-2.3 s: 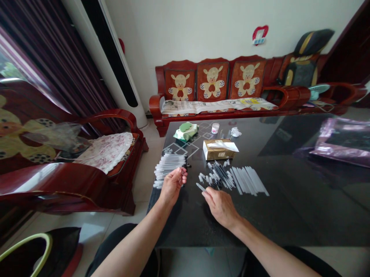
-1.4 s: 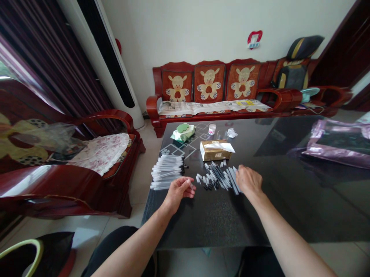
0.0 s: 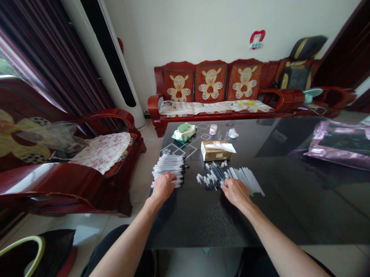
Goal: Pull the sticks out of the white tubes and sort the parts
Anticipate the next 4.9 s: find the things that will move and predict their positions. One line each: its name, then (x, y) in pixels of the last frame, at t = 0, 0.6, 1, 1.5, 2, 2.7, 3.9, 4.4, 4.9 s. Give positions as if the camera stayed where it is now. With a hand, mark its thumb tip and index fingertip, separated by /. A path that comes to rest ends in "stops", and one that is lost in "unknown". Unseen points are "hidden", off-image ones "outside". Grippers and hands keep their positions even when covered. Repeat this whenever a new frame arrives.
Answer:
translucent white pen tube: hidden hidden (178, 187) (182, 191) (197, 195) (189, 183) stops
left hand: (174, 184)/(176, 181) (175, 187)/(177, 182) (176, 188)/(179, 182) (181, 191)/(183, 190) (196, 197)/(198, 197) (188, 176)/(190, 180) stops
right hand: (223, 185)/(227, 189) (215, 179)/(218, 182) (213, 180)/(215, 182) (207, 188)/(207, 191) (200, 194)/(200, 203) (203, 186)/(199, 197) (201, 192)/(202, 196) (202, 187)/(200, 196) (202, 187)/(200, 196)

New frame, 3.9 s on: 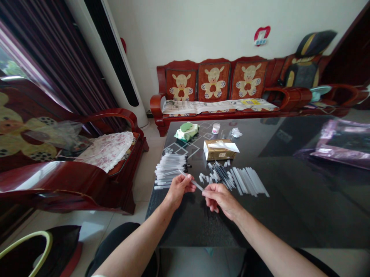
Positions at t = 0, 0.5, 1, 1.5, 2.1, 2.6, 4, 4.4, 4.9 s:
translucent white pen tube: (193, 182) (193, 181) (193, 181) (192, 181) (189, 178) (193, 182) (180, 172) (182, 173) (192, 181)
left hand: (192, 175)/(194, 180) (191, 175)/(194, 179) (191, 175)/(193, 179) (191, 175)/(193, 179) (188, 172)/(189, 176) (192, 176)/(193, 180) (181, 167)/(181, 171) (183, 168)/(184, 172) (192, 175)/(193, 179)
right hand: (204, 192)/(205, 196) (205, 187)/(203, 196) (205, 187)/(202, 196) (205, 187)/(203, 196) (205, 194)/(206, 198) (225, 185)/(227, 188) (240, 195)/(241, 196) (243, 195)/(239, 197) (224, 185)/(223, 186)

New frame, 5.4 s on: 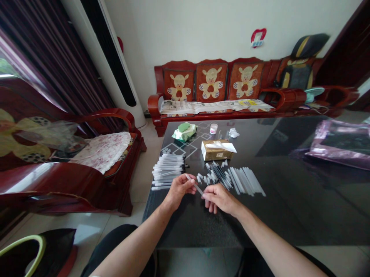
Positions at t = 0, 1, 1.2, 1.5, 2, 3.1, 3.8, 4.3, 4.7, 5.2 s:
bunch of empty translucent white tubes: (246, 181) (246, 181) (246, 181) (240, 177) (240, 177) (243, 177) (243, 173) (243, 167) stops
translucent white pen tube: (196, 186) (245, 182) hidden hidden hidden hidden hidden hidden hidden hidden
left hand: (194, 180)/(196, 179) (184, 172)/(184, 174) (180, 169)/(180, 171) (170, 164)/(171, 166) (176, 183)/(180, 180) (180, 183)/(181, 181) (181, 183)/(183, 181) (181, 180)/(183, 180) (180, 180)/(183, 180) (179, 179)/(182, 178)
right hand: (203, 195)/(203, 200) (246, 182)/(247, 184) (236, 181)/(242, 182) (235, 183)/(238, 183) (237, 179)/(243, 176) (240, 184)/(244, 174) (250, 184)/(242, 171) (251, 177)/(242, 166) (249, 177)/(244, 166) (252, 174)/(243, 165)

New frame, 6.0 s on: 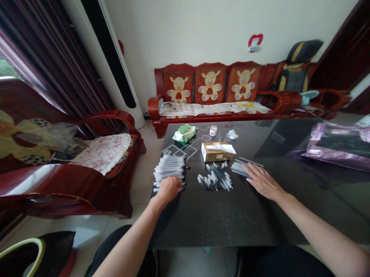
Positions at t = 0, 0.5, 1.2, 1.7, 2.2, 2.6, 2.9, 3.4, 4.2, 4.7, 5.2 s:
translucent white pen tube: (176, 187) (176, 191) (199, 175) (194, 181) stops
left hand: (178, 190)/(180, 188) (190, 190)/(191, 189) (197, 180)/(196, 183) (193, 176)/(196, 180) (192, 174)/(195, 178) (191, 174)/(194, 178) (192, 174)/(194, 178) (192, 175)/(194, 178) (189, 173)/(191, 177) (189, 174)/(191, 177) (191, 175)/(193, 178)
right hand: (248, 178)/(243, 166) (222, 180)/(219, 179) (214, 183)/(212, 191) (209, 185)/(206, 197) (208, 186)/(206, 195) (208, 185)/(204, 196) (207, 186)/(205, 194) (207, 188)/(205, 195) (205, 192)/(206, 195) (222, 183)/(222, 185) (212, 182)/(212, 189)

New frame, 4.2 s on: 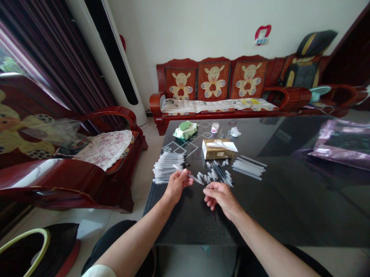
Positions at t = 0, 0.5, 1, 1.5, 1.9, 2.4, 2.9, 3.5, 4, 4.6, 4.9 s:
translucent white pen tube: (188, 175) (189, 176) (190, 177) (184, 171) (183, 171) (198, 182) (212, 200) (204, 191) (203, 188) stops
thin black pen refill stick: hidden hidden (209, 187) (205, 182) (229, 175) hidden hidden hidden hidden hidden hidden
left hand: (188, 170)/(190, 174) (188, 171)/(190, 174) (190, 172)/(192, 176) (183, 167)/(185, 170) (183, 167)/(184, 169) (199, 179)/(201, 181) (199, 180)/(200, 180) (200, 179)/(196, 189) (198, 177)/(191, 187) (200, 180)/(193, 189) (197, 177)/(190, 188)
right hand: (204, 190)/(205, 193) (222, 181)/(222, 183) (211, 180)/(212, 187) (212, 187)/(212, 192) (234, 177)/(236, 185) (208, 186)/(207, 195) (205, 188)/(199, 199) (205, 191)/(206, 202) (206, 189)/(208, 194) (207, 190)/(205, 201) (206, 190)/(206, 193)

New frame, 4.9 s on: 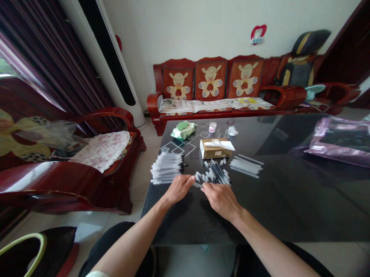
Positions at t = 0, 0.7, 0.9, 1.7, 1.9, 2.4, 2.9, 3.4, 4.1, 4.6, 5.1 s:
translucent white pen tube: (201, 187) (204, 186) (220, 178) (239, 171) hidden hidden hidden hidden hidden hidden hidden
translucent white pen tube: hidden hidden hidden hidden hidden hidden hidden (177, 184) (190, 180) stops
left hand: (195, 176)/(188, 188) (186, 170)/(182, 183) (184, 170)/(182, 182) (193, 180)/(190, 189) (195, 183)/(193, 186) (203, 190)/(200, 191) (167, 170)/(169, 170) (178, 186)/(179, 182) (197, 187)/(199, 188) (188, 174)/(192, 178) (188, 174)/(191, 178)
right hand: (203, 189)/(204, 192) (207, 188)/(209, 194) (220, 178)/(218, 179) (244, 173)/(242, 175) (232, 172)/(231, 173) (206, 191)/(206, 197) (217, 183)/(219, 187) (212, 183)/(216, 190) (202, 187)/(203, 197) (204, 184)/(200, 197) (203, 188)/(202, 196)

